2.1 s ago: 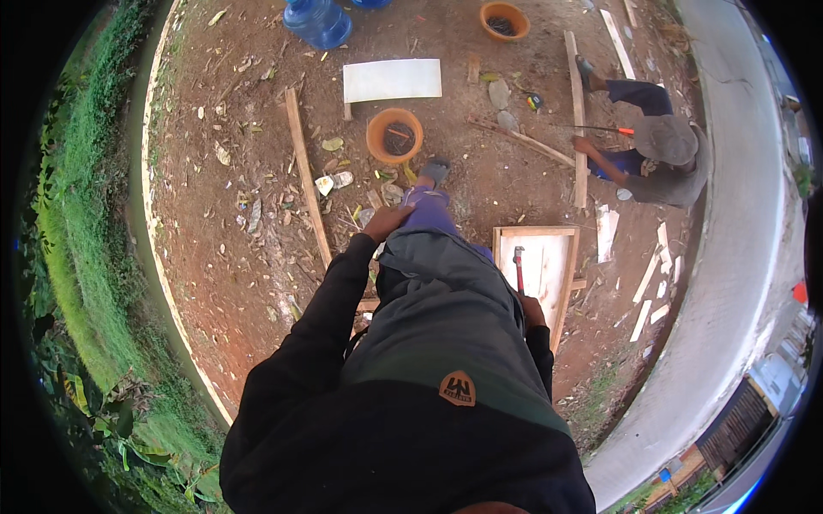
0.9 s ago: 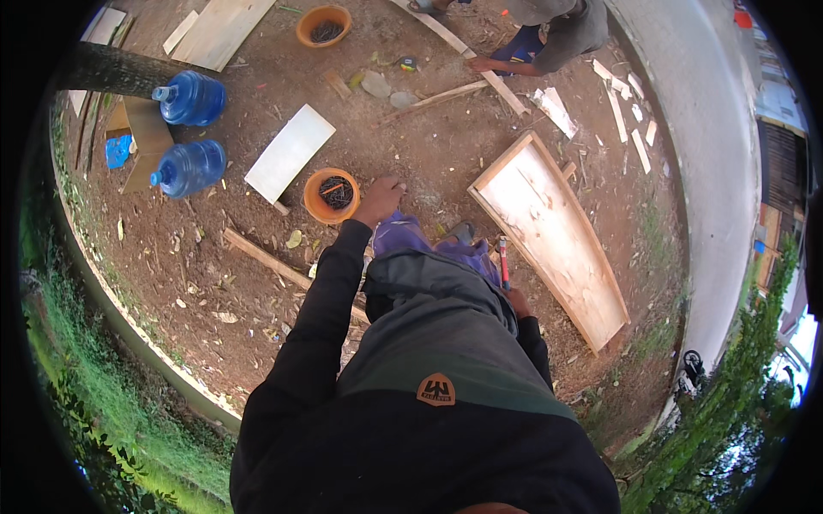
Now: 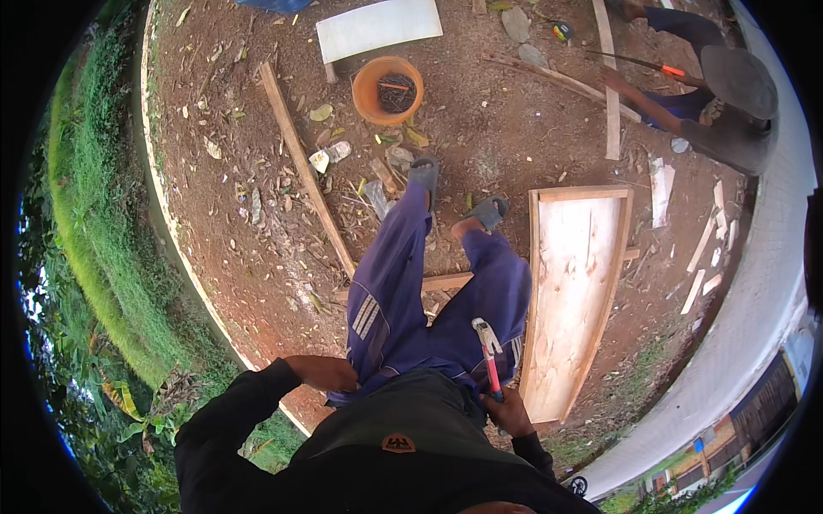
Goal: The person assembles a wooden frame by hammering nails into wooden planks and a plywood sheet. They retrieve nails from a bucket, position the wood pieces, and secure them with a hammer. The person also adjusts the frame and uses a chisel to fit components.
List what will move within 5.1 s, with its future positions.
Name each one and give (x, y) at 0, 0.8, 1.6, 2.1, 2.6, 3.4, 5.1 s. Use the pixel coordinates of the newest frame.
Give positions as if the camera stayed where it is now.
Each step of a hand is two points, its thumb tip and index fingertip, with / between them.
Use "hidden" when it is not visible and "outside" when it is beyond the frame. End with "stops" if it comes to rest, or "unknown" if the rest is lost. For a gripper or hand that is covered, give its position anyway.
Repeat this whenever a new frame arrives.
red-handled claw hammer: (491, 362) (488, 139) (482, 147) (490, 155) (492, 154) (492, 153) (499, 158)
long metal nail: hidden hidden hidden hidden (388, 82) (391, 87) (314, 83)
left hand: (360, 387)/(342, 390) (346, 109)/(343, 111) (383, 88)/(382, 86) (385, 92)/(381, 90) (384, 80)/(385, 80) (384, 80)/(389, 78) (333, 79)/(325, 83)
right hand: (485, 394)/(488, 401) (498, 159)/(508, 159) (502, 167)/(508, 161) (509, 177)/(515, 171) (510, 173)/(515, 167) (511, 173)/(516, 166) (514, 177)/(522, 171)

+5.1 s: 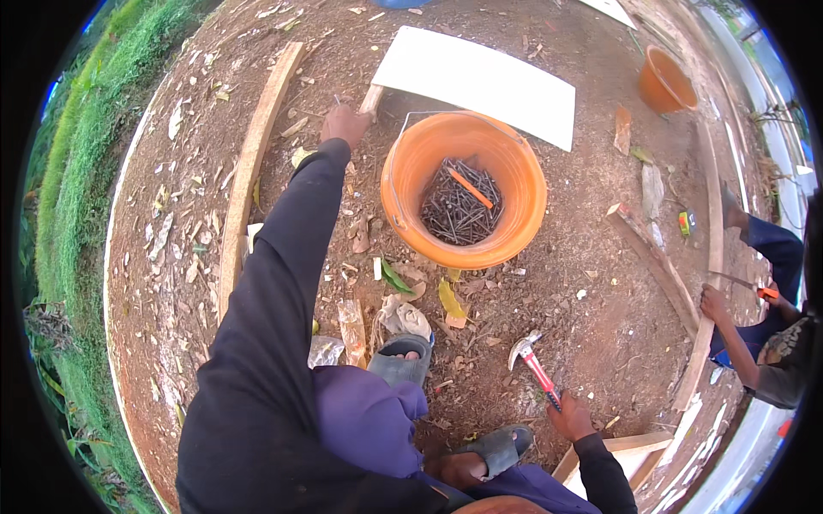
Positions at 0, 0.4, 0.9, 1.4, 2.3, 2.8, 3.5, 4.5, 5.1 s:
red-handled claw hammer: (538, 370) (530, 366) (529, 351) (547, 402) (554, 405) (540, 388) (540, 382) stops
white plywood sheet with attached batten: (476, 81) (476, 81) (539, 89) (642, 283) (594, 336) stops
long metal nail: (338, 102) hidden hidden hidden (517, 340) (525, 338) stops
left hand: (367, 113)/(352, 114) (379, 110)/(357, 113) (413, 43)/(368, 45) (571, 244)/(537, 235) (508, 343)/(503, 342) (516, 337)/(509, 335) stops
right hand: (550, 407)/(563, 401) (539, 404)/(552, 398) (545, 393)/(552, 384) (524, 440)/(517, 441) (527, 426)/(523, 428) (522, 417)/(522, 423) (524, 418)/(522, 423) (528, 414)/(525, 415) (528, 412)/(525, 417)

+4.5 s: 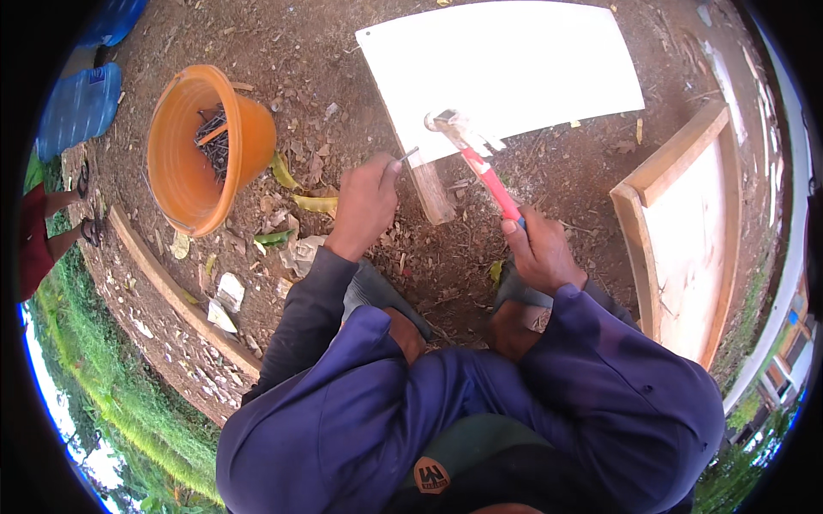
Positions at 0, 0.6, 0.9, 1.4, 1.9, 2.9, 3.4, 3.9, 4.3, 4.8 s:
red-handled claw hammer: (487, 176) (485, 170) (499, 183) (511, 158) (496, 170) (489, 149) (448, 159) (524, 156) (512, 171) (484, 180)
long metal nail: (406, 155) (407, 153) (407, 152) (406, 151) (406, 154) hidden hidden (348, 247) (400, 114) (410, 155)
small brown wood chip: (341, 211) (341, 211) (341, 211) (341, 211) (341, 211) (341, 211) (346, 202) (352, 190) (422, 146) (418, 148)
left hand: (396, 163)/(391, 172) (396, 163)/(392, 171) (398, 161)/(394, 170) (394, 163)/(394, 172) (391, 162)/(391, 178) (395, 205)/(394, 207) (362, 202)/(347, 209) (340, 188)/(354, 197) (419, 154)/(407, 137) (397, 169)/(399, 170)
right hand: (505, 224)/(514, 224) (504, 222)/(516, 226) (503, 231)/(513, 229) (520, 223)/(521, 206) (512, 226)/(512, 229) (509, 199)/(508, 205) (470, 206)/(467, 204) (517, 212)/(517, 209) (509, 229)/(512, 222) (501, 235)/(505, 229)

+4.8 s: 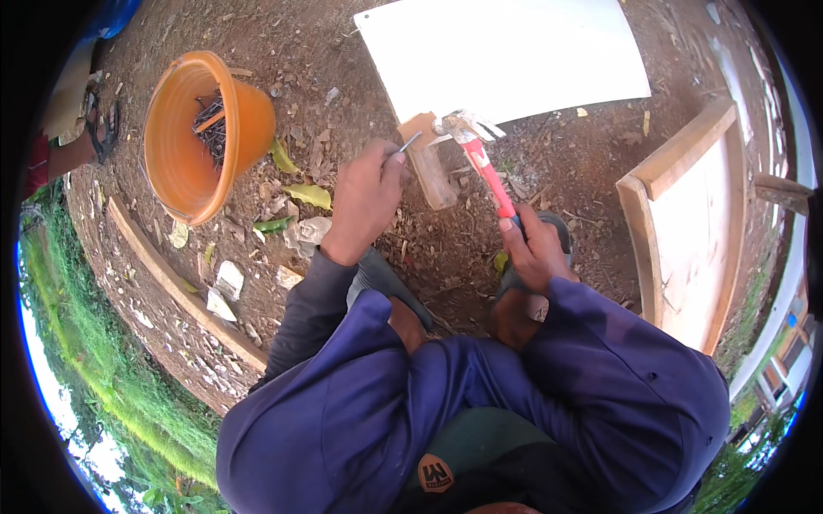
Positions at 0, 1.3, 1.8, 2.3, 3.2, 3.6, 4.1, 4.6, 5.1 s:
red-handled claw hammer: (486, 168) (526, 133) (477, 170) (472, 162) (495, 172) (506, 173) (507, 169) (503, 170) (529, 178)
long metal nail: (410, 141) (412, 140) (412, 143) (408, 146) (394, 140) (393, 141) (392, 142) (366, 135) (340, 129)
small brown wood chip: (419, 130) (419, 130) (419, 130) (419, 130) (419, 130) (419, 133) (315, 128) stops
left hand: (397, 156)/(398, 157) (400, 154)/(398, 166) (406, 159)/(402, 162) (404, 161)/(399, 170) (399, 159)/(389, 151) (422, 148)/(409, 134) (420, 154)/(391, 156) (445, 167)/(396, 159) (369, 135)/(355, 135)
right hand: (503, 224)/(507, 218) (526, 201)/(533, 196) (501, 216)/(519, 219) (506, 208)/(523, 208) (509, 220)/(520, 227) (517, 216)/(523, 225) (521, 213)/(522, 226) (511, 215)/(511, 219) (519, 220)/(506, 207)

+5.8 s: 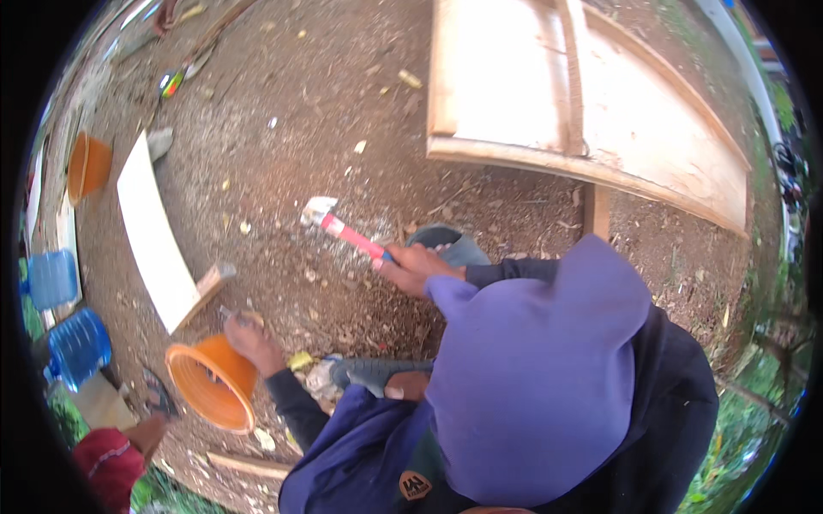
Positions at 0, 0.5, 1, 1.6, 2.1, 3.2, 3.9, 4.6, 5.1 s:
red-handled claw hammer: (351, 236) (353, 230) (345, 238) (349, 238) (348, 278) stops
long metal nail: (229, 314) (325, 296) (324, 296) (328, 295) (314, 297) (321, 295) (326, 289) (324, 283) (318, 285)
short wooden plank: (576, 71) (576, 71) (576, 71) (576, 71) (576, 71) (603, 75) (604, 78) (588, 78) (595, 75)
left hand: (235, 317)/(236, 309) (329, 300)/(334, 301) (332, 300)/(337, 302) (333, 305)/(337, 301) (320, 304)/(328, 303) (325, 303)/(332, 304) (326, 296)/(332, 295) (325, 291)/(330, 288) (321, 294)/(326, 291)
right hand: (377, 262)/(385, 261) (376, 260)/(393, 261) (368, 264)/(387, 264) (381, 273)/(393, 259) (409, 213)/(403, 193) (600, 96)/(608, 88) (603, 96)/(617, 88) (590, 86)/(596, 92) (593, 95)/(614, 89)

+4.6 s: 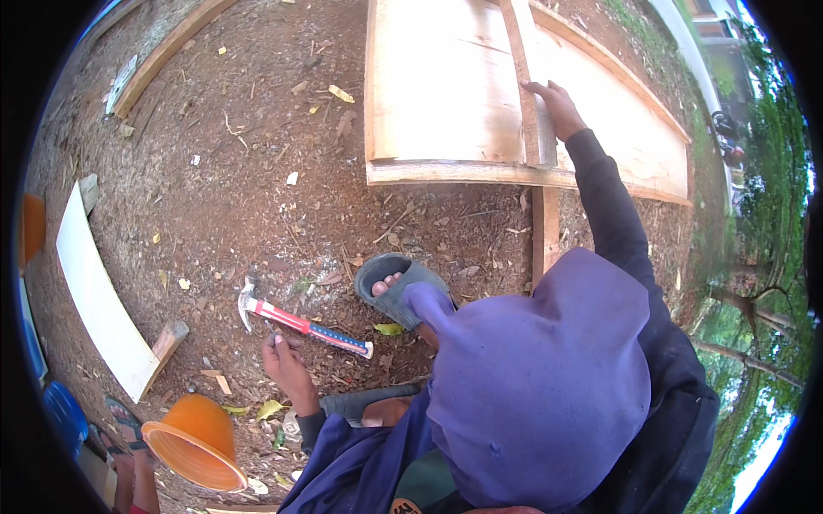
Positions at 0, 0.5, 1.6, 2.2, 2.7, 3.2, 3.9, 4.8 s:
long metal nail: (274, 329) (268, 332) (266, 337) (272, 327) (291, 333) (306, 332) (329, 321) (331, 336)
short wooden plank: (529, 75) (538, 73) (543, 74) (549, 70) stops
left hand: (277, 337)/(282, 333) (273, 341)/(278, 336) (271, 346)/(276, 342) (279, 335)/(284, 333) (296, 340)/(302, 339) (316, 331)/(316, 327) (340, 324)/(337, 317) (339, 338)/(335, 334)
right hand: (530, 84)/(535, 88) (535, 93)/(555, 84) (540, 95)/(561, 87) (493, 95)/(505, 70) (438, 137)/(439, 106) (359, 279)/(349, 266) (335, 318)/(325, 306) (372, 228)/(365, 202)

